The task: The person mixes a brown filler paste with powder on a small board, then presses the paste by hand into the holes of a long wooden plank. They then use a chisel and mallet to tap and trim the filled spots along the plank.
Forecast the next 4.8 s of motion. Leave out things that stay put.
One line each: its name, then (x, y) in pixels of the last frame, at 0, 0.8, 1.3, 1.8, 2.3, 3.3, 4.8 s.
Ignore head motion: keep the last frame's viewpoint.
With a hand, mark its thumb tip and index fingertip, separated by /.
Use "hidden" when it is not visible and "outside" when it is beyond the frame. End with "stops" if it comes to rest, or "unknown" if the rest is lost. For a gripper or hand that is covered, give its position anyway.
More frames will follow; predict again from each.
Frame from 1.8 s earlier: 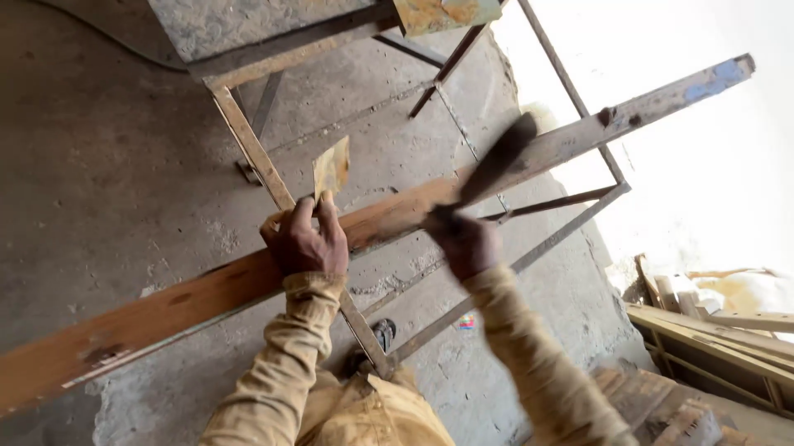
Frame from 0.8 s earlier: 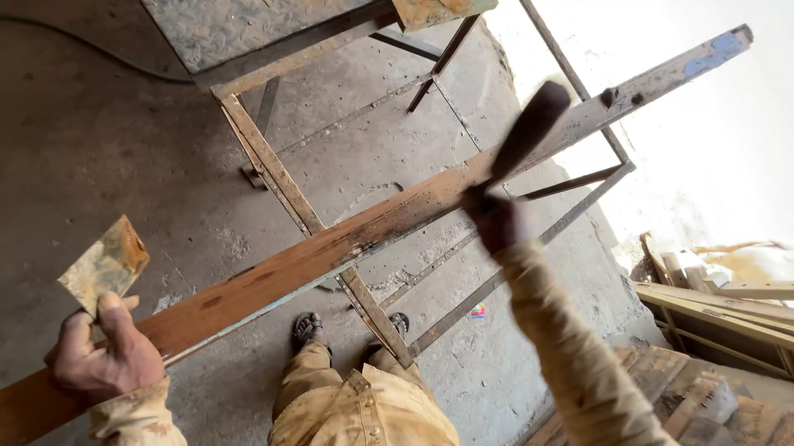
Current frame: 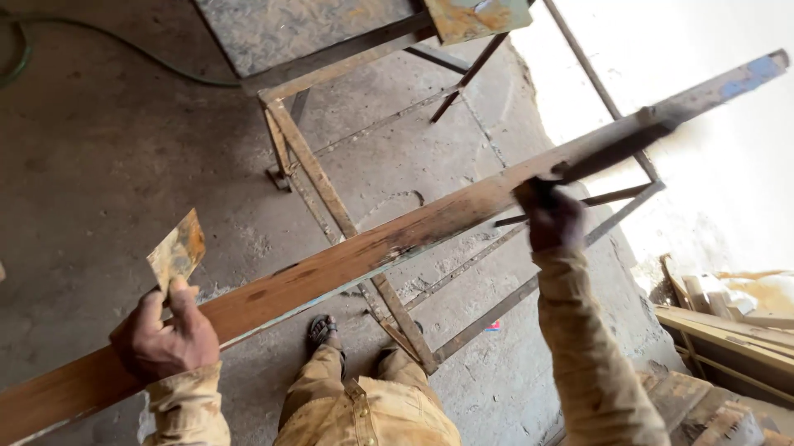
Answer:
wide chisel with dark wooden handle: (589, 161) (585, 271) (582, 269) (589, 261) (524, 298) (525, 183) (528, 152)
stained flat metal putty scraper: (177, 253) (176, 243) (174, 248) (175, 249) (186, 244) (199, 242) (188, 241)
left hand: (176, 280)/(185, 296) (174, 266)/(183, 290) (170, 272)/(183, 295) (174, 269)/(186, 292) (181, 266)/(187, 285) (195, 268)/(197, 286) (194, 263)/(200, 284)
right hand: (523, 190)/(527, 183) (542, 207)/(542, 198) (544, 211)/(530, 200) (527, 207)/(525, 200) (465, 240)/(467, 229) (478, 214)/(486, 228) (465, 215)/(465, 225)

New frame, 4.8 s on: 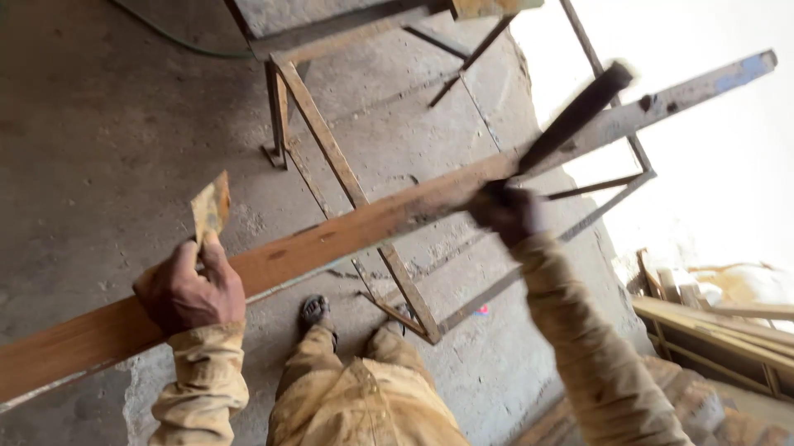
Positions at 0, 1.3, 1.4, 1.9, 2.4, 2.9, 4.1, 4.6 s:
wide chisel with dark wooden handle: (548, 142) (435, 188) (511, 163) (514, 174) (495, 185) (496, 183) (522, 149) (539, 141)
stained flat metal putty scraper: (211, 208) (220, 205) (217, 211) (218, 212) (223, 205) (218, 207) (225, 204) (228, 203)
right hand: (481, 201)/(480, 211) (419, 225)/(421, 239) (447, 211)/(446, 223) (437, 217)/(438, 230) (432, 215)/(441, 223) (434, 214)/(444, 225) (467, 202)/(471, 210) (476, 201)/(478, 204)

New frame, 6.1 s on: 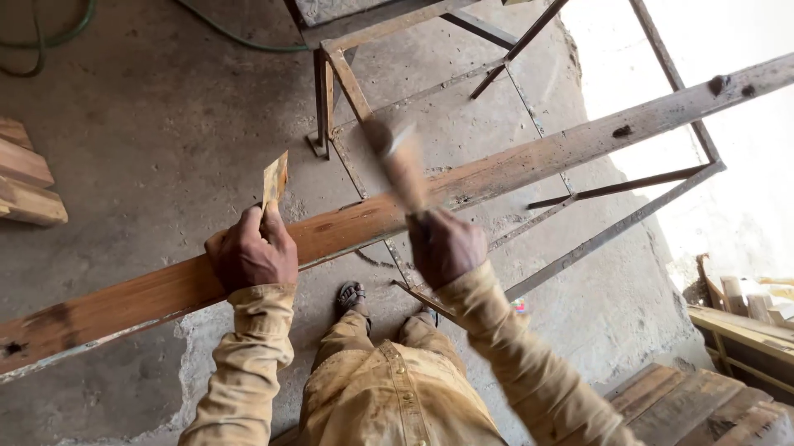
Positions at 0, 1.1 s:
wide chisel with dark wooden handle: (404, 183) (403, 164)
right hand: (418, 215)/(426, 229) (402, 217)/(412, 235)

